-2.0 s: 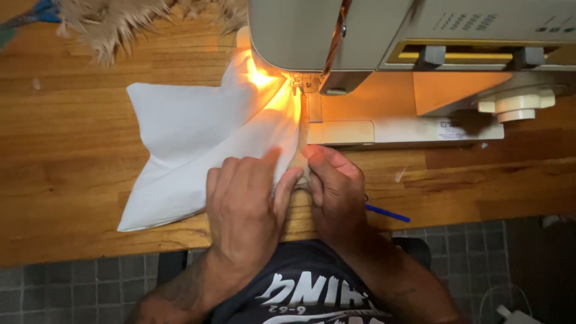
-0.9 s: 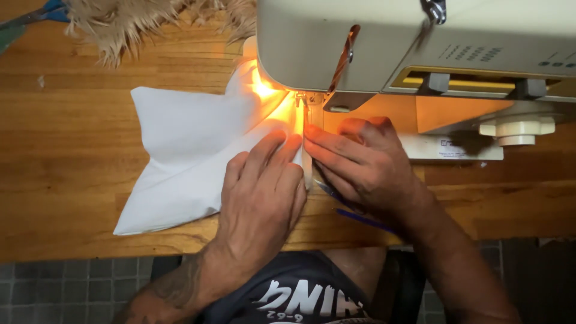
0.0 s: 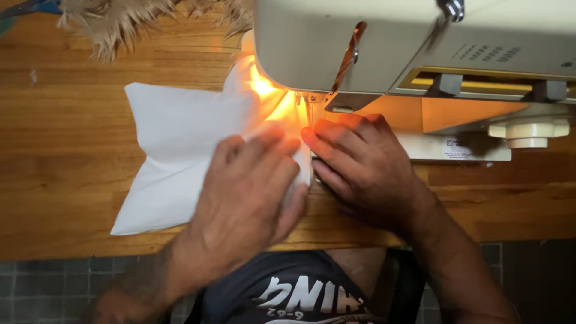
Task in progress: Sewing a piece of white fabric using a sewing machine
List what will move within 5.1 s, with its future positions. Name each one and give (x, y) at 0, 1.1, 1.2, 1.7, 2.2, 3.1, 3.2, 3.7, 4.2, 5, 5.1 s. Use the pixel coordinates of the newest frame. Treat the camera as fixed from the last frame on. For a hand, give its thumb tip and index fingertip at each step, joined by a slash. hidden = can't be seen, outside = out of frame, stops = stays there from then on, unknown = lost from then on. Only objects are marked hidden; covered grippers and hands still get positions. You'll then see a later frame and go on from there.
white fabric piece: (193, 148) (162, 123) (163, 123) (159, 127) (159, 120) (209, 120) (206, 122) (203, 117) (208, 126) (200, 117) (201, 113)
blue thread snips: hidden hidden hidden hidden hidden hidden hidden (347, 201) (376, 195) (427, 184) (427, 184)
thin blue stick tool: hidden hidden hidden hidden hidden hidden hidden hidden (479, 209) (452, 210) (452, 210)
left hand: (300, 178)/(289, 174) (255, 114)/(274, 99) (253, 116)/(277, 95) (258, 120)/(279, 85) (264, 111)/(283, 74) (242, 175)/(227, 152) (206, 152)/(216, 157) (195, 163)/(213, 145) (295, 173)/(270, 168) (262, 164)/(259, 162) (271, 161)/(262, 159)
right hand: (312, 158)/(306, 134) (301, 157)/(298, 137) (303, 155)/(300, 137) (308, 152)/(302, 132) (308, 154)/(304, 120) (300, 165)/(303, 161) (305, 178)/(305, 171) (348, 221)/(342, 207) (394, 204)/(392, 193) (282, 175)/(292, 177) (280, 180)/(294, 187)

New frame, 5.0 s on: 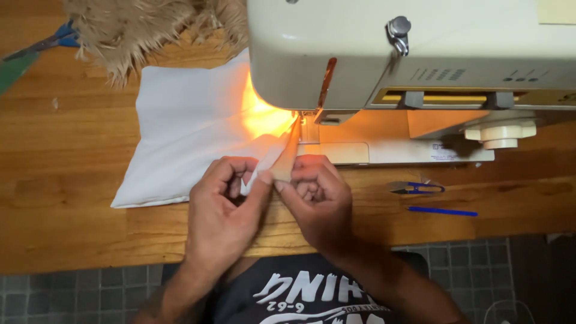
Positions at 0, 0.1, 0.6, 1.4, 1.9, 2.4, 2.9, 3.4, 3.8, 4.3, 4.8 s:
white fabric piece: (207, 133) (207, 130) (210, 131) (211, 131) (210, 131) (208, 131) (195, 122) (177, 128) (176, 126) (174, 122) (172, 121)
left hand: (263, 173)/(261, 171) (271, 170)/(263, 169) (285, 179)/(282, 176) (282, 182)/(288, 180) (289, 183)/(287, 181) (283, 181)/(288, 183) (277, 153)/(270, 141) (257, 124)/(272, 103) (258, 121)/(274, 95) (258, 109)/(275, 90) (261, 109)/(278, 80)
right hand: (282, 182)/(291, 184) (281, 188)/(294, 193) (295, 168)/(291, 173) (296, 180)/(291, 183) (298, 180)/(293, 183) (303, 184)/(298, 186) (308, 171)/(298, 148) (309, 166)/(300, 148) (305, 165)/(300, 145) (312, 165)/(301, 137) (289, 174)/(303, 133)

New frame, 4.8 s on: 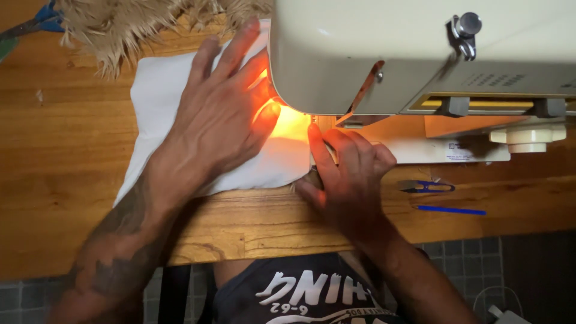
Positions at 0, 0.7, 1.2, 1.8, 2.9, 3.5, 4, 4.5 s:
white fabric piece: (171, 121) (205, 119) (219, 116) (222, 116) (235, 159) (223, 164) stops
left hand: (269, 108)/(286, 75) (157, 158)/(148, 133) (165, 155)/(152, 124) (158, 119)/(142, 135) (159, 233)/(182, 185) (297, 201)/(293, 203) (310, 200)/(301, 201) (309, 200)/(308, 188)
right hand: (297, 176)/(313, 132) (297, 165)/(296, 160) (293, 175)/(293, 141) (264, 178)/(259, 170) (302, 232)/(304, 223) (312, 189)/(307, 185) (296, 204)/(304, 189) (317, 188)/(312, 185)

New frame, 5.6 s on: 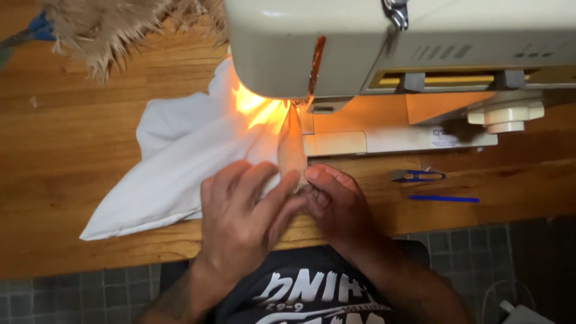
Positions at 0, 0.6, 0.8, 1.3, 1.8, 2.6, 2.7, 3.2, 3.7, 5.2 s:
white fabric piece: (203, 153) (185, 157) (175, 152) (194, 156) (190, 156) (190, 155) (193, 154) (204, 156) (208, 157) (210, 156)
left hand: (301, 196)/(293, 175) (282, 170)/(277, 161) (251, 175)/(259, 155) (284, 173)/(282, 168) (275, 162)/(273, 167) (281, 170)/(276, 164) (287, 182)/(273, 170) (289, 195)/(281, 191) (294, 199)/(299, 188) (286, 199)/(293, 188)
right hand: (312, 174)/(315, 183) (297, 159)/(294, 156) (308, 152)/(305, 158) (311, 170)/(298, 166) (299, 162)/(295, 161) (289, 172)/(291, 160) (297, 168)/(297, 167) (303, 176)/(300, 173) (304, 170)/(300, 175) (310, 174)/(301, 174)

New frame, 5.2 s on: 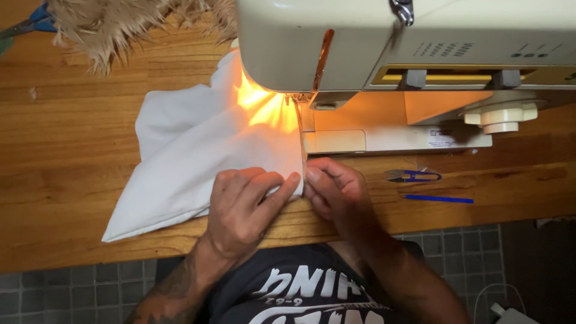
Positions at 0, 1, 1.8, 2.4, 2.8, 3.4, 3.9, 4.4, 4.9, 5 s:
white fabric piece: (212, 153) (207, 150) (209, 149) (208, 151) (207, 149) (205, 146) (187, 143) (165, 143) (203, 179) (203, 176)
left hand: (288, 195)/(295, 184) (289, 193)/(288, 180) (292, 190)/(290, 180) (287, 193)/(291, 179) (283, 195)/(293, 179) (290, 194)/(282, 183) (284, 154)/(291, 130) (260, 125)/(265, 118) (256, 123)/(238, 123) (255, 130)/(242, 116)
right hand: (310, 172)/(301, 172) (297, 180)/(296, 188) (299, 179)/(294, 189) (295, 188)/(294, 193) (303, 181)/(302, 200) (300, 167)/(296, 169) (300, 179)/(291, 175) (294, 147)/(287, 140) (296, 154)/(291, 145) (297, 153)/(292, 146)

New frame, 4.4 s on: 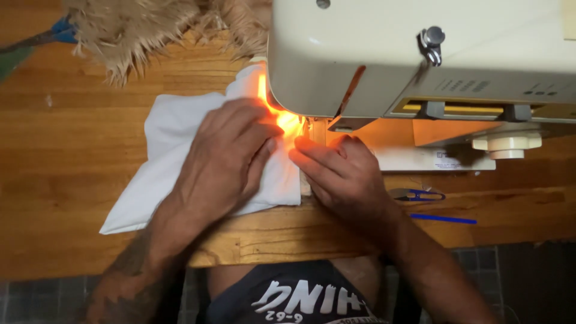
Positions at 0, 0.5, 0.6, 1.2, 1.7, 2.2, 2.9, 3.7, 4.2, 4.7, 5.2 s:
white fabric piece: (178, 155) (211, 191) (211, 188) (218, 181) (220, 170) (232, 178) (211, 136) (209, 138) (212, 140) (207, 136) (206, 132)
left hand: (272, 140)/(276, 134) (266, 137)/(247, 137) (265, 144)/(252, 130) (273, 141)/(225, 131) (274, 135)/(244, 109) (273, 128)/(250, 112) (289, 179)/(294, 171) (289, 177)/(291, 171) (287, 179)/(292, 169) (279, 169)/(281, 169) (288, 172)/(284, 174)
right hand: (304, 162)/(296, 156) (305, 169)/(301, 161) (305, 169)/(301, 161) (308, 169)/(302, 161) (317, 170)/(301, 151) (312, 170)/(304, 145) (301, 175)/(300, 180) (307, 177)/(308, 179) (306, 161)/(306, 172) (306, 163)/(304, 178) (307, 164)/(312, 167)

